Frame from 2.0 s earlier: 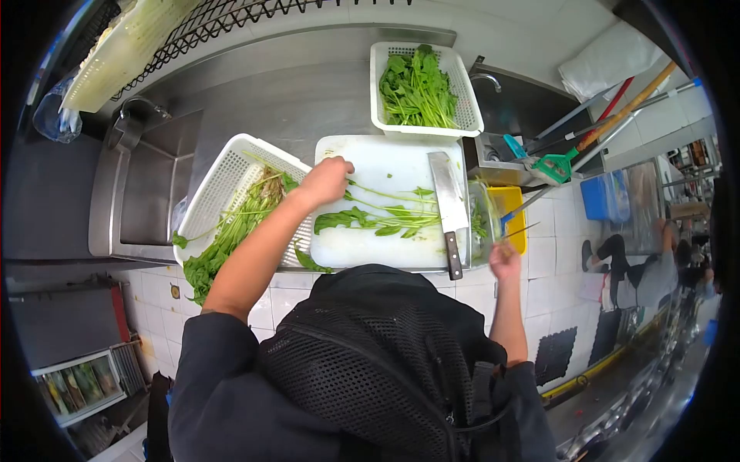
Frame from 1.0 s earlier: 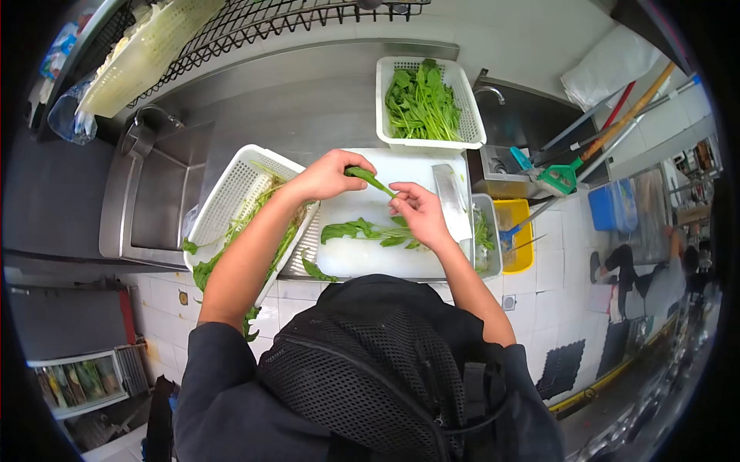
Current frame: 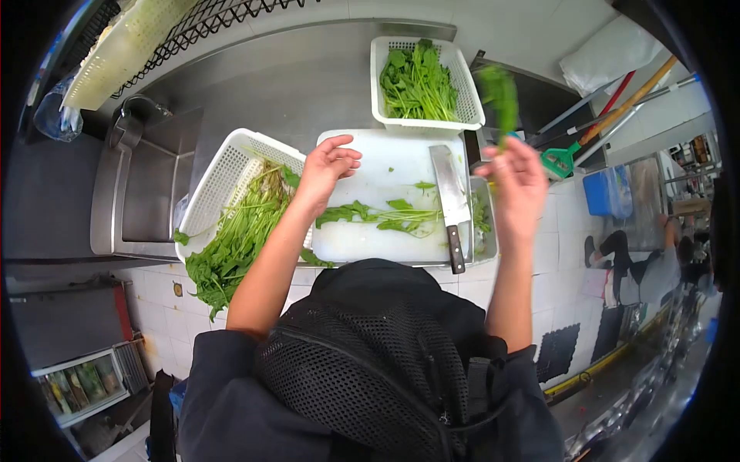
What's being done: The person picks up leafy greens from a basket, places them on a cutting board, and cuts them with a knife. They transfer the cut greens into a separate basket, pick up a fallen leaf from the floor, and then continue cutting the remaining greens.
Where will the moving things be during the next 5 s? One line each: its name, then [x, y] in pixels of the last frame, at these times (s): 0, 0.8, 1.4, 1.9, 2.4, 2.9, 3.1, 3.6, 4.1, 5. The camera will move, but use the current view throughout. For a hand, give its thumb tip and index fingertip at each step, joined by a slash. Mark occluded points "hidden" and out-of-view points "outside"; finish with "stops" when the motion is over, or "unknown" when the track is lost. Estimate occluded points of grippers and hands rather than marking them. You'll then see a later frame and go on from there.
cleaver with dark handle: [449, 201] [449, 201] [449, 201] [449, 201] [455, 195] [471, 195] [474, 194] [474, 206] [469, 207] [455, 195]
leafy sprig with narrow leaves: [372, 213] [391, 194] [379, 189] [389, 194] [403, 203] [409, 200] [411, 198] [393, 203] [393, 203] [381, 192]
left hand: [350, 157]/[347, 135] [344, 177]/[349, 165] [350, 197]/[354, 191] [383, 196]/[388, 185] [391, 204]/[395, 199] [397, 192]/[402, 185] [400, 189]/[405, 183] [399, 186]/[400, 174] [406, 96]/[413, 77] [372, 170]/[372, 167]
right hand: [498, 154]/[503, 135] [441, 203]/[442, 191] [424, 196]/[419, 180] [451, 191]/[452, 177] [452, 239]/[466, 213] [462, 238]/[470, 217] [465, 245]/[471, 223] [453, 240]/[462, 221] [455, 239]/[461, 221] [448, 229]/[457, 212]

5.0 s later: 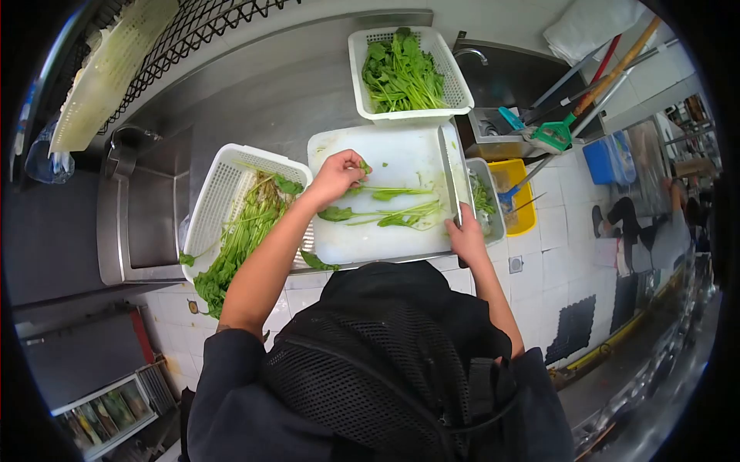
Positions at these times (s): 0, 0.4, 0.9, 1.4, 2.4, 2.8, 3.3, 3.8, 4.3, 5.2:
cleaver with dark handle: [450, 185] [455, 185] [449, 185] [446, 168] [421, 180] [414, 175] [434, 190] [470, 202] [471, 195] [458, 184]
leafy sprig with narrow leaves: [376, 189] [387, 181] [376, 179] [376, 179] [391, 201] [399, 199] [383, 183] [373, 94] hidden hidden
left hand: [363, 168]/[363, 166] [370, 151]/[373, 150] [356, 202]/[356, 194] [476, 189]/[488, 166] [378, 201]/[380, 194] [386, 199]/[387, 195] [373, 187]/[372, 183] [391, 83]/[394, 83] [370, 108]/[378, 99] [386, 121]/[384, 120]
right hand: [449, 218]/[456, 200] [450, 220]/[459, 203] [449, 217]/[456, 200] [448, 215]/[455, 197] [420, 214]/[427, 200] [414, 209]/[423, 199] [430, 218]/[438, 209] [462, 236]/[470, 229] [463, 232]/[472, 222] [457, 221]/[465, 209]

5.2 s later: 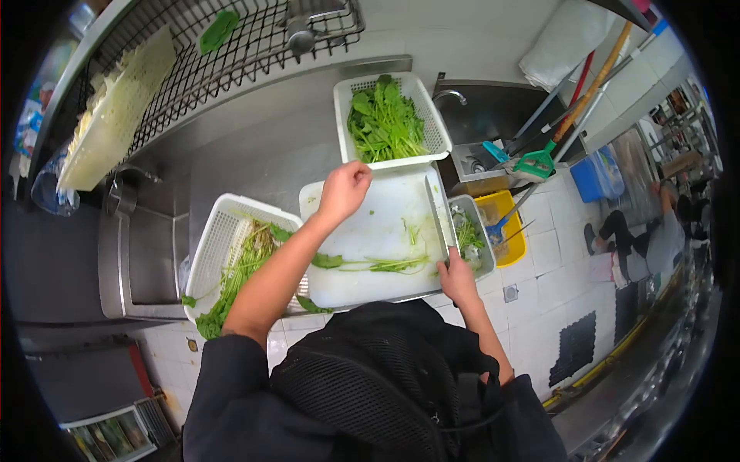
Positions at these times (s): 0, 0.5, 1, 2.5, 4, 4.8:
cleaver with dark handle: [439, 226] [442, 225] [440, 224] [443, 230] [371, 235] [409, 230]
long sprig with broad leaf: [368, 264] [368, 264] [368, 264] [366, 267] [351, 267] [335, 259]
left hand: [368, 174]/[366, 173] [377, 133]/[371, 136] [375, 141]/[379, 140] [338, 267]/[344, 254] [343, 266]/[341, 264] [350, 243]/[350, 243]
right hand: [441, 261]/[448, 249] [442, 261]/[449, 248] [442, 260]/[449, 247] [440, 260]/[447, 246] [370, 279]/[377, 263] [404, 262]/[410, 250]

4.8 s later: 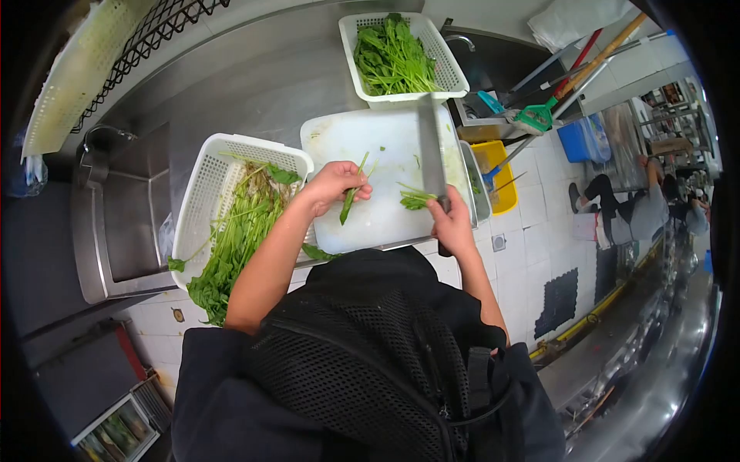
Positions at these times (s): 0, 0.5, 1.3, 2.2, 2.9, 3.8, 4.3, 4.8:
cleaver with dark handle: [434, 165] [481, 181] [522, 204] [410, 204] [494, 174] [443, 169] stops
long sprig with broad leaf: [350, 196] [365, 172] [458, 129] hidden hidden hidden hidden hidden
bunch of greens with roots: hidden hidden hidden hidden hidden [244, 238] [242, 228] [183, 217]
left hand: [367, 179]/[366, 179] [384, 139]/[388, 134] [494, 99]/[491, 102] [351, 170]/[354, 161] [237, 221]/[232, 208] [225, 232]/[225, 226] [237, 221]/[229, 220] [193, 214]/[197, 188]
right hand: [430, 199]/[433, 186] [474, 211]/[476, 203] [509, 223]/[510, 220] [439, 241]/[434, 226] [489, 201]/[496, 191] [452, 208]/[452, 196] stops

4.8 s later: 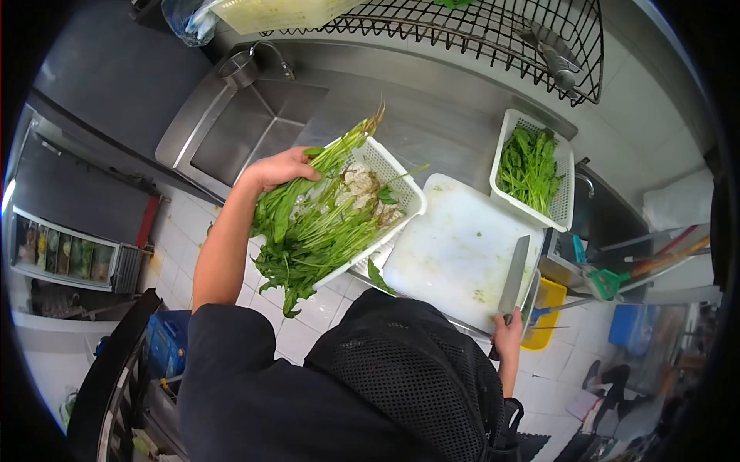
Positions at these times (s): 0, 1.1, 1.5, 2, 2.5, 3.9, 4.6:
cleaver with dark handle: [513, 281] [514, 283] [514, 283] [515, 283] [514, 282] [513, 279] [509, 265]
bunch of greens with roots: [306, 171] [326, 214] [321, 210] [329, 213] [333, 210] [222, 71] [394, 84]
left hand: [320, 176]/[334, 160] [350, 208]/[348, 199] [351, 199]/[348, 198] [352, 204]/[343, 196] [357, 207]/[352, 189] outside outside
right hand: [498, 312]/[505, 306] [496, 314]/[503, 307] [497, 314]/[503, 308] [499, 313]/[507, 306] [498, 312]/[509, 303] [496, 315]/[504, 306] [502, 309]/[518, 291]

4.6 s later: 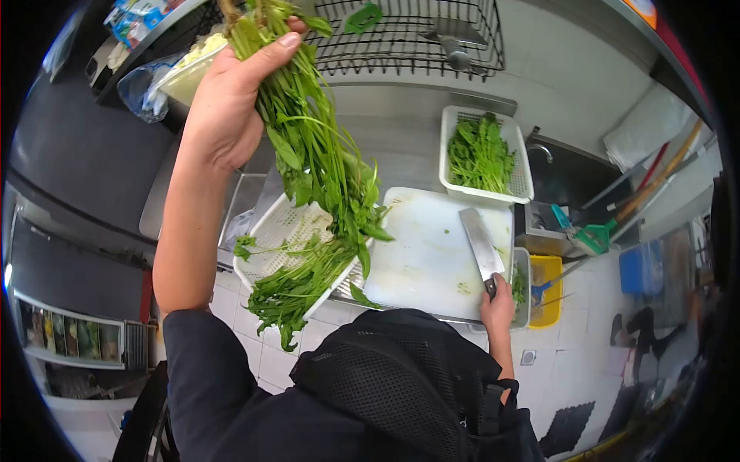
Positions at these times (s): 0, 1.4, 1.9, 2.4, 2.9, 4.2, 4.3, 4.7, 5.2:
cleaver with dark handle: [482, 251] [495, 264] [492, 265] [486, 264] stops
bunch of greens with roots: [306, 121] [431, 246] [427, 252] stops
small leafy green piece: hidden hidden hidden hidden hidden [423, 214] [448, 214] [543, 217] [526, 271]
left hand: [289, 33]/[300, 24] [476, 248]/[479, 247] [466, 221]/[466, 210] [383, 267]/[385, 257] [375, 270]/[380, 259] [409, 203]/[411, 193] [442, 201]/[445, 189] [430, 234]/[433, 227] [402, 272]/[402, 267]
right hand: [488, 293]/[499, 272] [537, 279]/[540, 277] [491, 289]/[497, 282] [431, 272]/[430, 266] [426, 269]/[425, 263] [442, 250]/[447, 227] [443, 242]/[446, 220] [560, 228]/[557, 219] [531, 270]/[539, 264]

